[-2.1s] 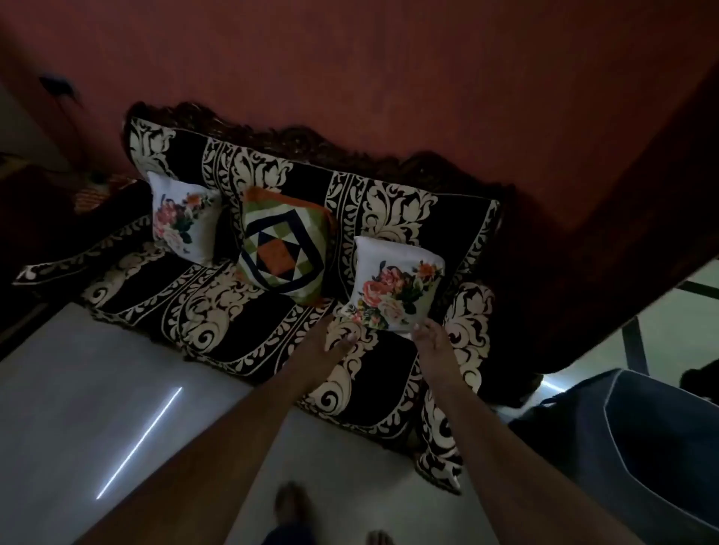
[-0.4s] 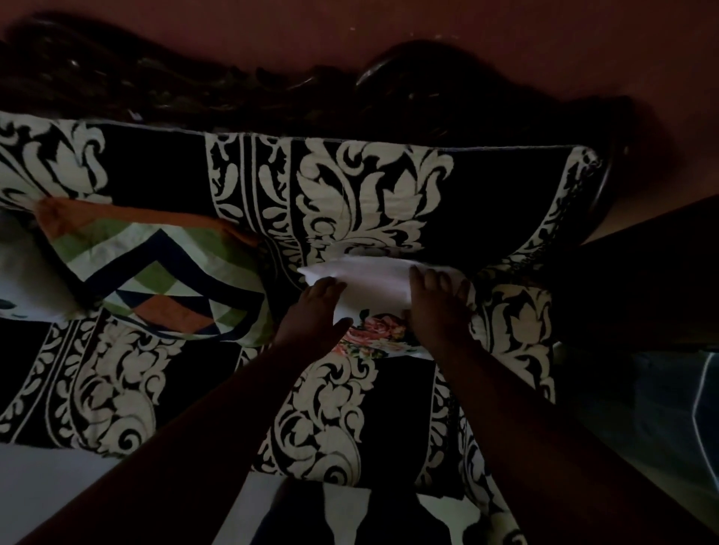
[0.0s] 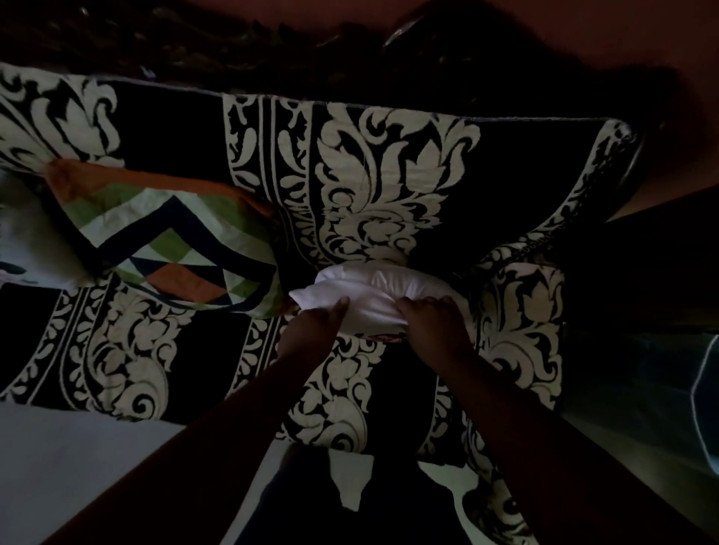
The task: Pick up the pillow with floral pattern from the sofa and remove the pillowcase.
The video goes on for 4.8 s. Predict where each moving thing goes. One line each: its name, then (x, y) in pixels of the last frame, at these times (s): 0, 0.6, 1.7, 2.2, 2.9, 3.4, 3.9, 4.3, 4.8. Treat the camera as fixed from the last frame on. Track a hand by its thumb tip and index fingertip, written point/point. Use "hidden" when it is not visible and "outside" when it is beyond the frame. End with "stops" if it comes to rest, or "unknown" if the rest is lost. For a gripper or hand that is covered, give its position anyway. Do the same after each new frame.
floral white pillowcase: (374, 315) (371, 355) (362, 358) (372, 362) (372, 374) (395, 362) (387, 360) (388, 403) (372, 387)
plain white pillow: (376, 278) (351, 292) hidden hidden (355, 316) (368, 297) (397, 321) (355, 403) (336, 396)
left hand: (353, 301)/(339, 322) (340, 312)/(328, 332) (318, 288)/(308, 291) (304, 301)/(308, 304) (306, 327)/(297, 337) (386, 345)/(403, 318) (391, 334)/(386, 320) (379, 379)/(356, 385) (365, 341)/(350, 334)

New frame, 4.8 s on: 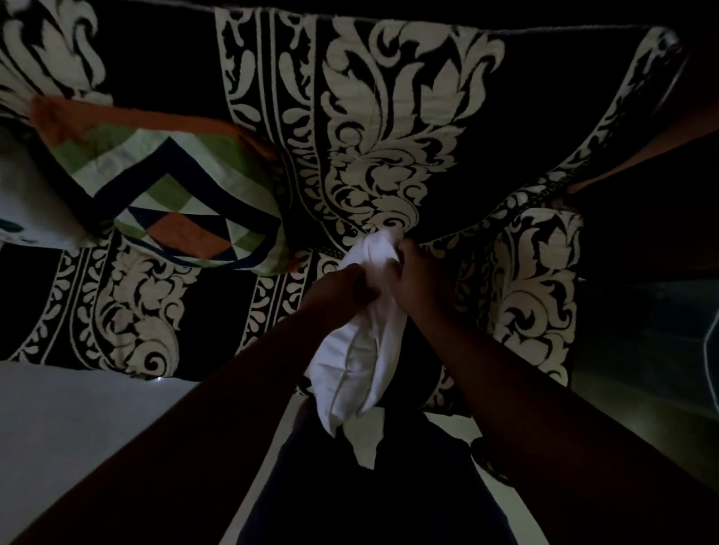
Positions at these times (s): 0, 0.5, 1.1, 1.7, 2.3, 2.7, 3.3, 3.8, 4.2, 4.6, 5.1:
floral white pillowcase: (385, 331) (384, 328) (375, 325) (371, 333) (398, 339) (379, 385) (243, 453) (356, 378) (400, 365) (423, 334) (418, 397)
plain white pillow: (348, 343) (347, 334) (336, 321) (328, 334) (316, 353) (208, 397) outside outside outside hidden outside
left hand: (377, 288)/(360, 282) (368, 292)/(350, 297) (366, 286)/(330, 261) (353, 297)/(323, 273) (329, 303)/(326, 270) (278, 376)/(261, 232) unknown
right hand: (388, 259)/(399, 247) (391, 240)/(395, 233) (380, 257)/(391, 249) (363, 272)/(378, 260) (430, 245)/(428, 212) (376, 252)/(408, 187) (405, 433)/(420, 302) outside outside outside outside

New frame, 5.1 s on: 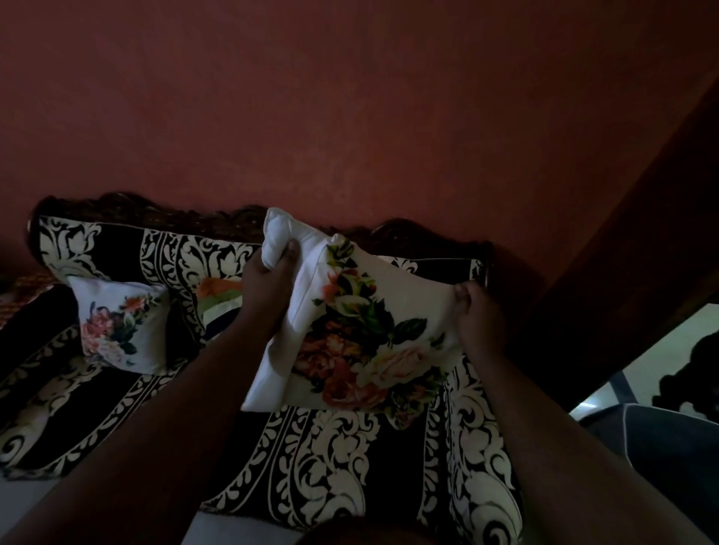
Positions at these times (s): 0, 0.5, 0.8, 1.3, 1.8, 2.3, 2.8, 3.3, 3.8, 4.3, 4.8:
floral white pillowcase: (371, 334) (373, 332) (382, 340) (367, 330) (366, 341) (380, 299) (385, 358) (368, 322) (350, 317) (373, 327) (370, 309)
plain white pillow: (286, 309) (275, 308) (288, 299) (319, 285) (323, 298) (329, 299) (331, 347) (292, 322) (287, 319) (286, 324) (319, 308)
left hand: (294, 242)/(299, 258) (281, 235)/(283, 254) (277, 228)/(278, 242) (313, 233)/(314, 240) (300, 233)/(302, 242) (309, 218)/(308, 225) (334, 327)/(318, 323) (282, 290)/(275, 300) (277, 291)/(270, 299) (212, 244)/(194, 273) (305, 302)/(301, 287)
right hand: (459, 286)/(457, 298) (472, 276)/(477, 289) (478, 288)/(482, 302) (384, 249)/(391, 246) (375, 272)/(410, 254) (363, 307)/(370, 311) (370, 300)/(376, 301) (352, 360)/(361, 356) (363, 346)/(361, 344) (393, 350)/(392, 346) (374, 269)/(376, 266)

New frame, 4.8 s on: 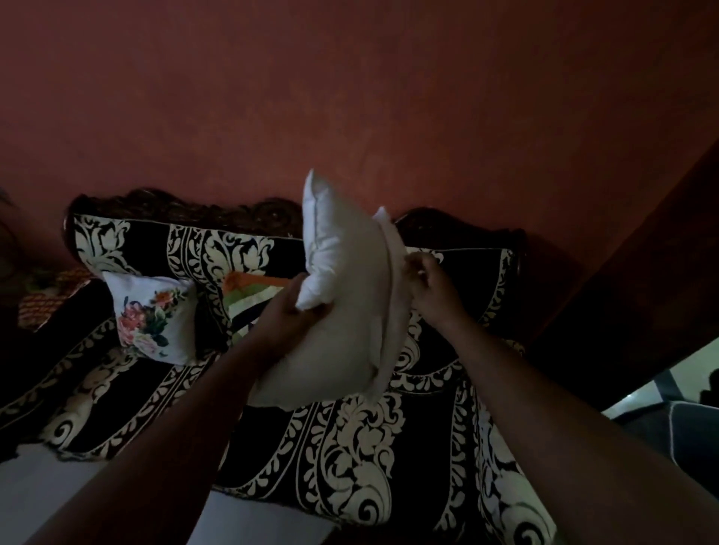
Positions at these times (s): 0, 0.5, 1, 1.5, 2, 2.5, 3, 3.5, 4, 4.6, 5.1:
floral white pillowcase: (395, 309) (420, 363) (412, 341) (417, 343) (397, 342) (419, 353) (422, 326) (438, 324) (453, 339) (477, 354) (477, 356)
plain white pillow: (343, 309) (356, 333) (334, 336) (324, 338) (324, 312) (330, 301) (330, 301) (346, 340) (362, 356) (352, 351) (359, 388)
left hand: (328, 304)/(323, 287) (346, 343)/(323, 287) (353, 288)/(336, 267) (339, 289)/(336, 272) (314, 282)/(318, 263) (277, 268)/(281, 253) (286, 258)/(278, 243) (388, 313)/(365, 246) (421, 330)/(408, 278) (375, 308)/(357, 278) (396, 341)/(381, 315)
right hand: (399, 266)/(401, 262) (389, 272)/(395, 265) (410, 264)/(406, 258) (425, 281)/(425, 278) (413, 291)/(426, 304) (461, 303)/(465, 301) (434, 292)/(447, 272) (453, 266)/(444, 259) (467, 287)/(461, 285) (515, 309)/(517, 305) (489, 339)/(500, 345)

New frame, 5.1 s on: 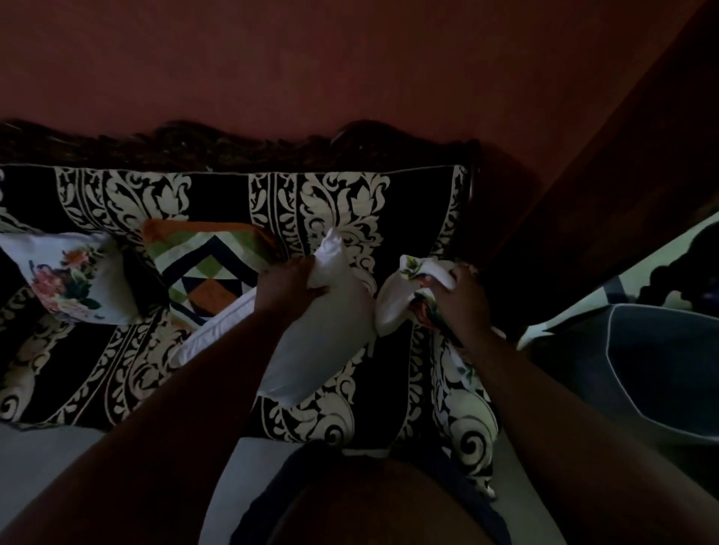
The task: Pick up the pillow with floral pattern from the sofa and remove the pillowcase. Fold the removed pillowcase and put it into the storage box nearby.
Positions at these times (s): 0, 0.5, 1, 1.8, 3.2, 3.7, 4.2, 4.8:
floral white pillowcase: (418, 294) (400, 308) (415, 304) outside outside outside outside outside
plain white pillow: (309, 331) (333, 323) (356, 283) stops
left hand: (329, 287)/(311, 259) (354, 293)/(361, 274) (385, 320)/(388, 283) (709, 402)/(697, 398) outside outside outside outside/(717, 373)
right hand: (429, 276)/(443, 279) (417, 303)/(431, 311) (436, 308)/(437, 307) outside outside outside outside outside

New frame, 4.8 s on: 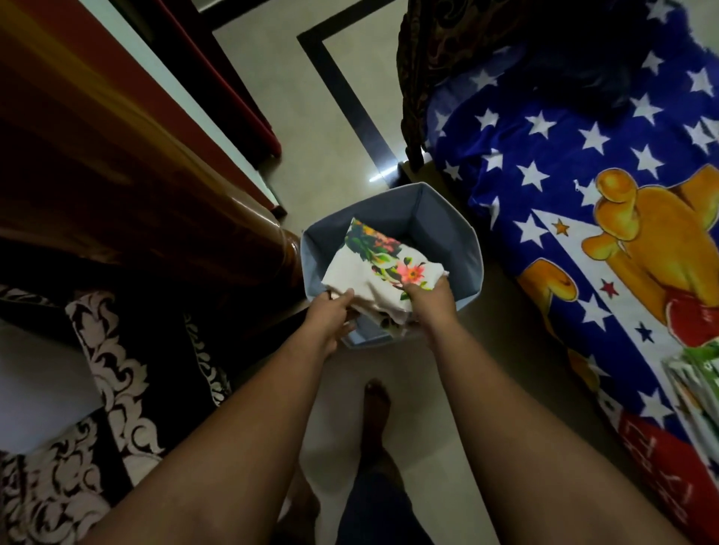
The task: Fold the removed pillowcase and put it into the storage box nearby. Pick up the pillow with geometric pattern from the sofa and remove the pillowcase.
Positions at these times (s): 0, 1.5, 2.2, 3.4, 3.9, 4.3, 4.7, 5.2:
left hand: (352, 290)/(351, 292) outside outside outside outside outside outside outside
right hand: (401, 285)/(416, 276) outside outside outside outside outside outside outside

